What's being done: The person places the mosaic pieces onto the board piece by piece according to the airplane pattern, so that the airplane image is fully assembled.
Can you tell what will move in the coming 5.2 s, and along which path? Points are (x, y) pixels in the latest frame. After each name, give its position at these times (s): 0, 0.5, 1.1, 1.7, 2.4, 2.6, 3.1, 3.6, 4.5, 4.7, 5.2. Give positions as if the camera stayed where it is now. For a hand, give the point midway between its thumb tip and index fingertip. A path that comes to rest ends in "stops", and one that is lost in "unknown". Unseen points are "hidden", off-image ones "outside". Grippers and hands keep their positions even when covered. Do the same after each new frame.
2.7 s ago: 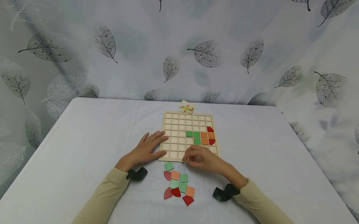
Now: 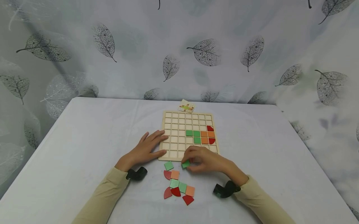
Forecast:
green square tile: (186, 164) (188, 154) (191, 147) (191, 143) (190, 141) stops
right hand: (187, 167) (188, 156) (191, 148) (191, 144) (191, 143) (191, 141) (191, 142) (189, 145) (183, 154) (179, 160) (174, 174)

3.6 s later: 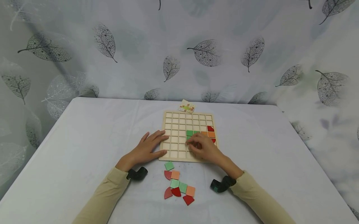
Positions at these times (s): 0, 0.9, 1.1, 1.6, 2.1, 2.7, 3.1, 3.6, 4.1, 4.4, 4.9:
orange square tile: (175, 175) (175, 175) (175, 175) (175, 175) (175, 177) (176, 178) (176, 176) (178, 173) (182, 167) (184, 161) (189, 153)
right hand: (189, 146) (183, 155) (180, 160) (174, 174) (176, 177) (178, 178) (179, 178) (181, 175) (184, 168) (186, 164) (190, 154)

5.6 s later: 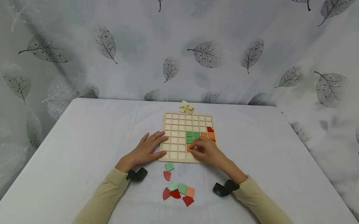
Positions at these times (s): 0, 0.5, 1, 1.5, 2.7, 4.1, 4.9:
red quarter-circle tile: (176, 194) (176, 194) (176, 194) (176, 194) (175, 193) (177, 189) (185, 166)
right hand: (192, 151) (191, 151) (191, 152) (187, 162) (175, 196) (177, 192) (185, 169)

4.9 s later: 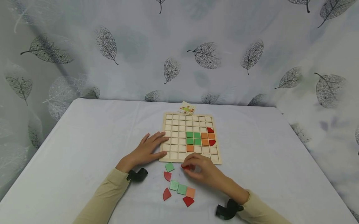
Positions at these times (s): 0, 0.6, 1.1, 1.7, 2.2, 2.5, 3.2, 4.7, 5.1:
red quarter-circle tile: (186, 167) (190, 158) (191, 157) stops
orange square tile: (190, 193) (190, 193) (190, 193) (190, 193) (190, 193) (190, 193) (190, 192) (191, 177) (191, 170)
right hand: (185, 170) (191, 162) (192, 161) (191, 159) (190, 165) (190, 171) (189, 192) (191, 179) (190, 172)

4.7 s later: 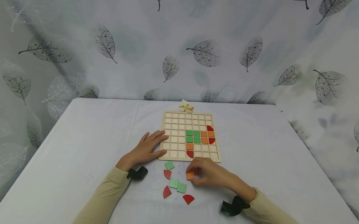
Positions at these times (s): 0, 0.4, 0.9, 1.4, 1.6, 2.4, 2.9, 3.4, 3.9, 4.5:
orange square tile: (191, 175) (190, 168) (191, 156) (191, 145) (191, 142) (193, 134) (192, 130) (189, 128) stops
right hand: (190, 177) (190, 170) (192, 157) (192, 146) (191, 142) (193, 135) (192, 130) (190, 129) (190, 128) (189, 133)

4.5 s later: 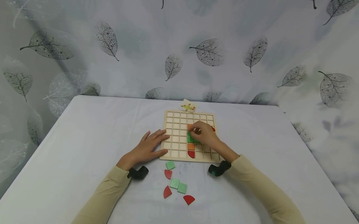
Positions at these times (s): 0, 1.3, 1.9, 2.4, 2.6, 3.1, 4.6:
red quarter-circle tile: (168, 174) (168, 174) (168, 175) (167, 176) (167, 175) (169, 166) (187, 141)
right hand: (191, 133) (172, 161) (169, 175) (169, 177) (169, 176) (172, 167) (188, 142)

